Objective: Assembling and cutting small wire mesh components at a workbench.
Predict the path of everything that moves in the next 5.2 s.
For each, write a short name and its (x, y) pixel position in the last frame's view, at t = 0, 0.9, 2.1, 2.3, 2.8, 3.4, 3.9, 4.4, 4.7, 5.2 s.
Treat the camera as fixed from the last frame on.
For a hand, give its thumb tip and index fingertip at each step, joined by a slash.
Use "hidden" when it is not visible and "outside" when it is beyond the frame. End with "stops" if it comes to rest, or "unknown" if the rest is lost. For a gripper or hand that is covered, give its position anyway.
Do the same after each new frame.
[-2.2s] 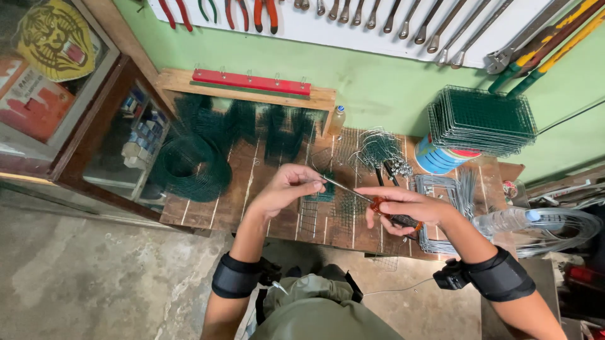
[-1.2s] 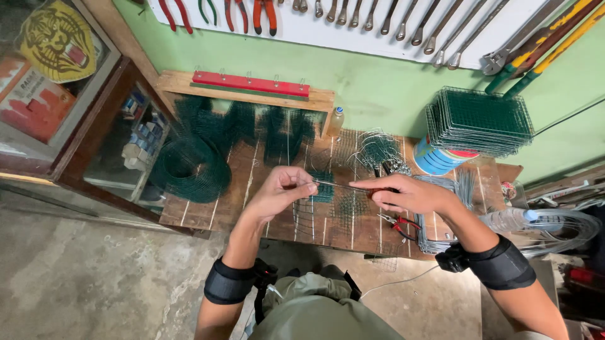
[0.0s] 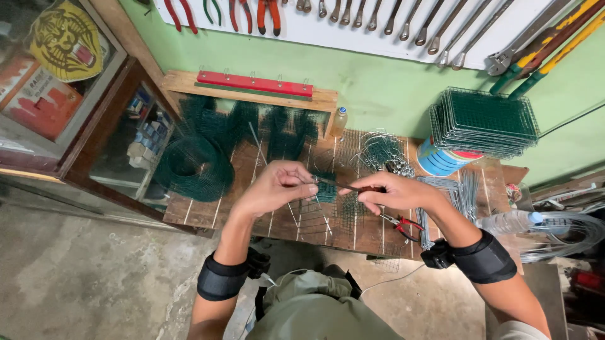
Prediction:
orange and black screwdriver: (364, 190) (367, 176) (372, 165) (375, 162) (375, 202) (384, 209) stops
red-handled needle-nose pliers: (399, 223) (399, 223) hidden hidden hidden (392, 215) (391, 217) (402, 168) (402, 168) (411, 168)
small mesh panel with long bent wire: (308, 210) (317, 211) (315, 177) (317, 175) (325, 166) (336, 164) (335, 167) (351, 169) (351, 171) (350, 174)
left hand: (314, 191)/(313, 188) (328, 191)/(327, 188) (319, 177)/(308, 180) (325, 175)/(312, 160) (331, 168)/(325, 143) (347, 171)/(335, 140) (346, 170)/(337, 144) (365, 174)/(358, 149) (365, 175)/(358, 152) (361, 176)/(352, 150)
right hand: (361, 199)/(342, 192) (350, 187)/(340, 171) (351, 162)/(349, 164) (355, 161)/(352, 163) (365, 215)/(365, 195) (384, 225)/(382, 204) (386, 222)/(391, 215) (387, 181)/(378, 162) (385, 181)/(378, 169) (391, 178)/(392, 170)

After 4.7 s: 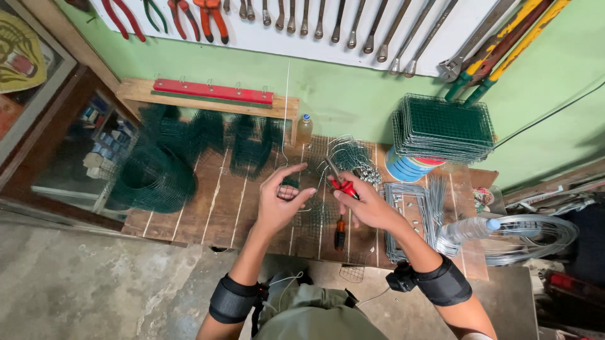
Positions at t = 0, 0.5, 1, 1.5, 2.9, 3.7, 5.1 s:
orange and black screwdriver: (341, 224) (341, 224) (341, 224) (341, 224) (341, 224) (341, 224) (351, 179)
red-handled needle-nose pliers: (342, 184) (345, 184) (344, 188) (340, 189) (353, 175) (357, 229) (364, 232)
left hand: (312, 191)/(305, 166) (308, 192)/(300, 165) (304, 195)/(297, 166) (301, 195)/(292, 167) (312, 203)/(287, 157) (284, 181)/(276, 163) (299, 178)/(288, 154)
right hand: (336, 194)/(330, 182) (337, 192)/(341, 184) (337, 193)/(340, 185) (333, 198)/(332, 182) (337, 183)/(344, 173) (356, 238)/(361, 218) (362, 190)/(366, 181)

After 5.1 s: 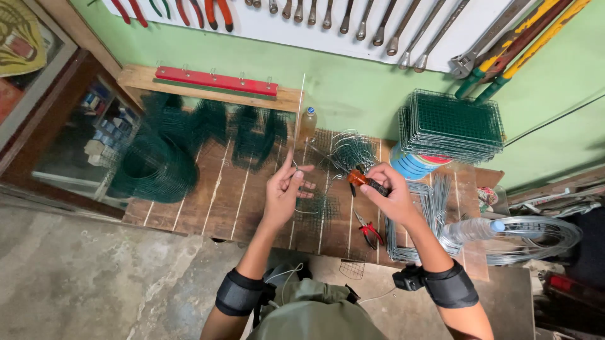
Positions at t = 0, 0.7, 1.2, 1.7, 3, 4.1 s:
orange and black screwdriver: (354, 176) (349, 175) (343, 179) (340, 178) (337, 183) (330, 204)
small mesh panel with long bent wire: (307, 185) (301, 189) (295, 191) (294, 192) (289, 192) (280, 194)
left hand: (299, 172)/(290, 148) (293, 175)/(286, 150) (288, 178)/(281, 151) (288, 182)/(282, 156) (282, 174)/(283, 164) (276, 177)/(279, 169)
right hand: (364, 188)/(368, 179) (359, 189)/(363, 178) (354, 190)/(358, 181) (352, 186)/(352, 180) (343, 202)/(346, 178) (339, 212)/(325, 194)

